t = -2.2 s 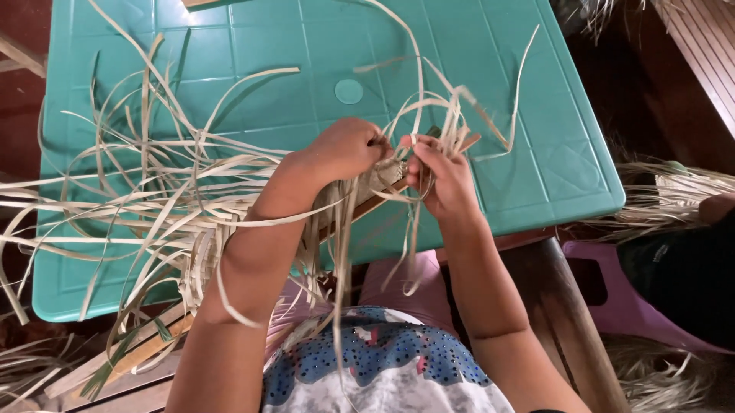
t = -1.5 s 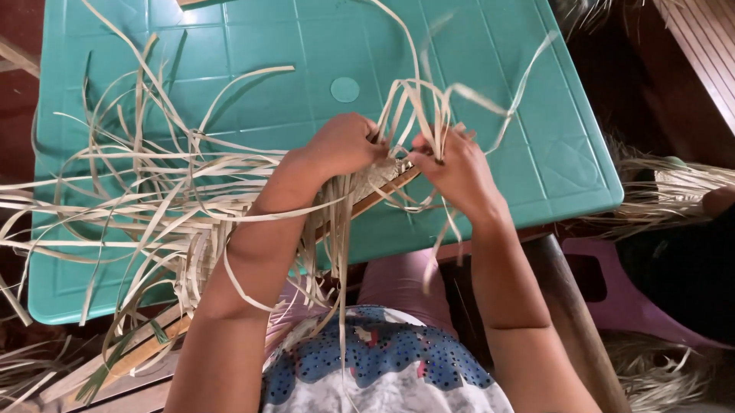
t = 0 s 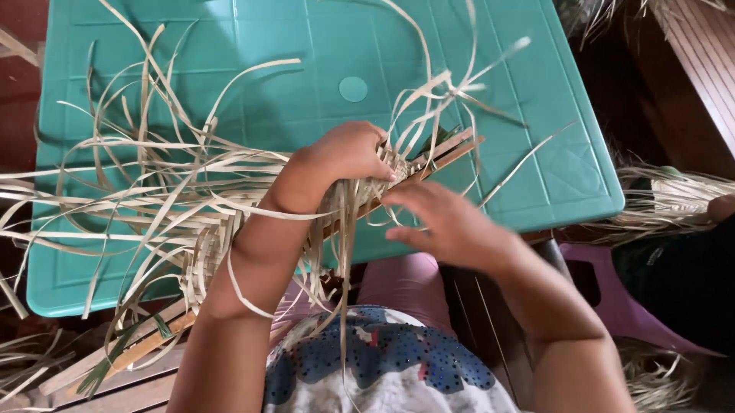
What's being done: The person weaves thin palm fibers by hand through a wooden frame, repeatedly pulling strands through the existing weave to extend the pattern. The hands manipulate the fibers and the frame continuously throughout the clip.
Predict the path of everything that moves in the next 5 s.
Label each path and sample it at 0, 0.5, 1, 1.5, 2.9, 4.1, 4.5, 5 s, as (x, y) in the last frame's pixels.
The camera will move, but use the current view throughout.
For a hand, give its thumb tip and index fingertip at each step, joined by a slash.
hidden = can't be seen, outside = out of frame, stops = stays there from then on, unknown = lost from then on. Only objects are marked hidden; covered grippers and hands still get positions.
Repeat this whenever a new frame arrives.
palm fiber weave on wooden frame: (304, 224) (305, 223) (307, 217) (313, 213) (312, 195) (330, 190) (341, 186) (328, 185)
left hand: (392, 176)/(373, 160) (395, 180)/(379, 162) (391, 163)/(381, 166) (401, 154)/(377, 162) (310, 225)/(292, 200) (440, 133)/(406, 139) (400, 147)/(390, 140) (268, 95)/(216, 141)
right hand: (389, 240)/(381, 199) (428, 178)/(433, 186) (440, 69)/(436, 68) (408, 189)/(407, 167) (403, 37)/(409, 61) (405, 160)/(414, 168) (406, 156)/(406, 156) (409, 149)/(408, 158)

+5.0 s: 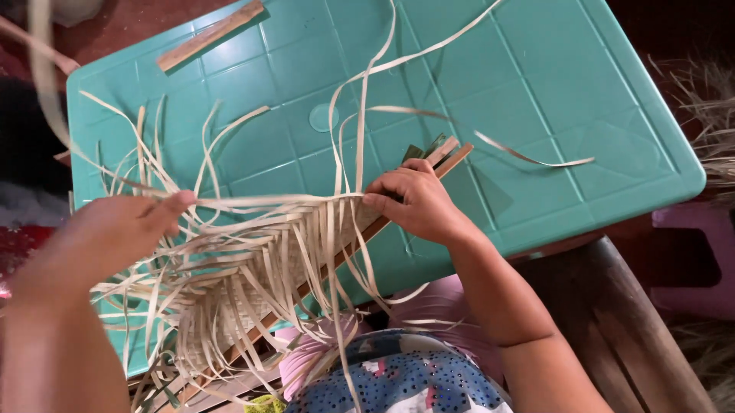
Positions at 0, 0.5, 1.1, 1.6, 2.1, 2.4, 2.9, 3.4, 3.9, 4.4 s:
palm fiber weave on wooden frame: (281, 258) (293, 265) (297, 266) (297, 269) (295, 274) (288, 263) (286, 267) (287, 263) stops
left hand: (194, 190)/(171, 236) (360, 197)/(345, 195) (359, 191)/(347, 197) (360, 187)/(357, 192) (350, 216)/(349, 211) (328, 189)/(300, 201) (315, 206)/(314, 193) (329, 195)/(319, 199) (360, 197)/(325, 201) (360, 193)/(325, 195)
right hand: (366, 197)/(371, 203) (371, 204)/(372, 203) (370, 202)/(369, 198) (372, 196)/(383, 200) (369, 197)/(367, 197) (368, 196)/(369, 196) (366, 197)/(368, 196) (368, 195)/(369, 194) (370, 195)/(369, 193) (372, 197)/(367, 180)

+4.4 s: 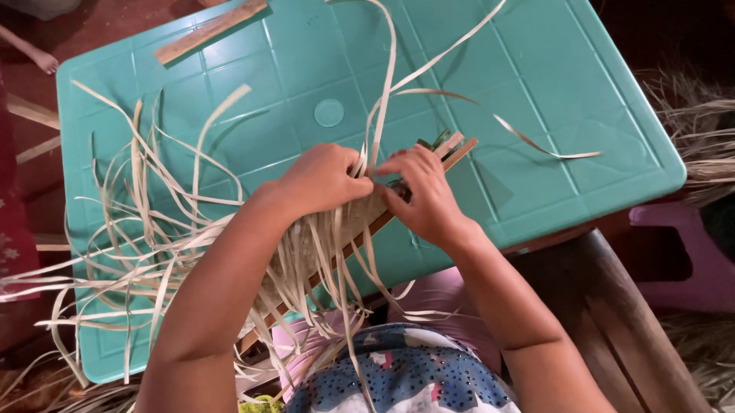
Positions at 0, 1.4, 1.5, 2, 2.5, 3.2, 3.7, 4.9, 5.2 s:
palm fiber weave on wooden frame: (301, 247) (300, 251) (301, 250) (301, 249) (298, 250) (295, 250) (294, 250) (289, 258) (287, 259)
left hand: (371, 183)/(337, 185) (368, 188)/(339, 189) (368, 189)/(341, 190) (367, 188)/(353, 191) (355, 190)/(343, 191) (341, 189)/(345, 192) (338, 188)/(342, 189) (345, 189)/(343, 191) (345, 190)/(347, 188)
right hand: (381, 188)/(378, 170) (380, 180)/(382, 171) (383, 171)/(383, 170) (494, 44)/(483, 40) (381, 185)/(384, 166) (374, 186)/(384, 164) (377, 185)/(384, 166) (337, 252)/(333, 249) (356, 261)/(347, 255)

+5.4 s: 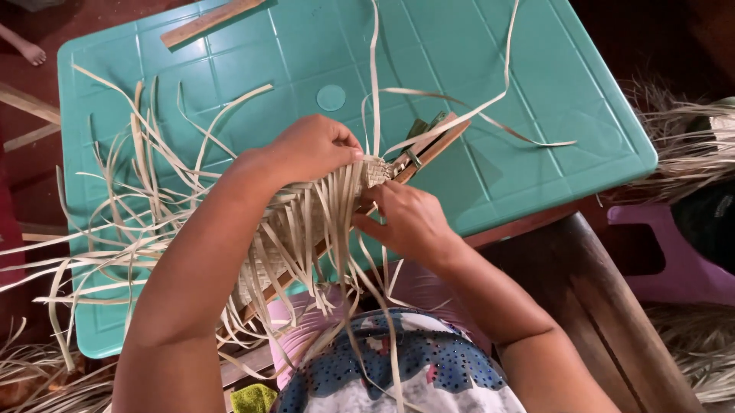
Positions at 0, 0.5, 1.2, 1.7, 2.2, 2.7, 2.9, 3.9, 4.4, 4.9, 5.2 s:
left hand: (354, 159)/(355, 161) (357, 156)/(355, 159) (363, 158)/(360, 155) (364, 157)/(358, 162) (354, 149)/(343, 169) (365, 149)/(354, 164) (364, 154)/(360, 163) (364, 150)/(339, 163) (365, 147)/(349, 160) (371, 148)/(353, 162) (383, 148)/(357, 148)
right hand: (353, 219)/(365, 202) (400, 137)/(415, 141) (372, 139)/(372, 143) (350, 204)/(356, 194) (377, 214)/(389, 210) (379, 182)/(378, 187) (389, 126)/(385, 132) (371, 188)/(378, 184) (402, 155)/(415, 146) (373, 138)/(392, 135) (398, 52)/outside

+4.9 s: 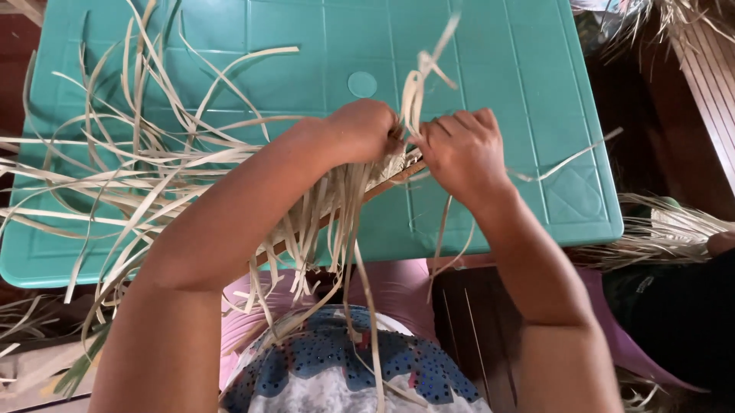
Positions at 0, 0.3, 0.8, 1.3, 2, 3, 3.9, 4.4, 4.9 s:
palm fiber weave on wooden frame: (304, 204) (306, 199) (311, 195) (298, 189) (300, 200) (313, 200) (317, 200) (318, 197) (314, 191)
left hand: (397, 144)/(375, 152) (414, 147)/(387, 139) (416, 77)/(415, 86) (399, 26)/(374, 20) (396, 173)/(377, 144) (437, 147)/(418, 143) (403, 153)/(397, 152) (406, 152)/(396, 162) (370, 90)/(382, 93)
right hand: (410, 134)/(427, 137) (466, 60)/outside (398, 227)/(407, 203) (473, 230)/(451, 235) (417, 146)/(419, 134) (409, 163)/(414, 172) (411, 164)/(406, 167) (409, 160)/(405, 166) (411, 157)/(408, 164)

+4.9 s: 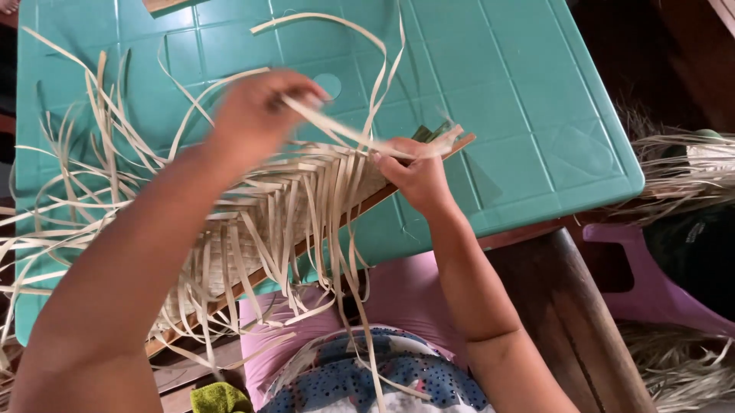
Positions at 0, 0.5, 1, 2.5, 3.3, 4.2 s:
left hand: (312, 98)/(326, 98) (361, 109)/(347, 126) (367, 152)/(353, 159) (374, 156)/(349, 164) (370, 162)/(355, 165) (362, 151)/(352, 156)
right hand: (379, 155)/(379, 163) (378, 156)/(375, 160) (386, 154)/(380, 154) (390, 152)/(384, 149) (451, 70)/(443, 78) (371, 145)/(385, 144)

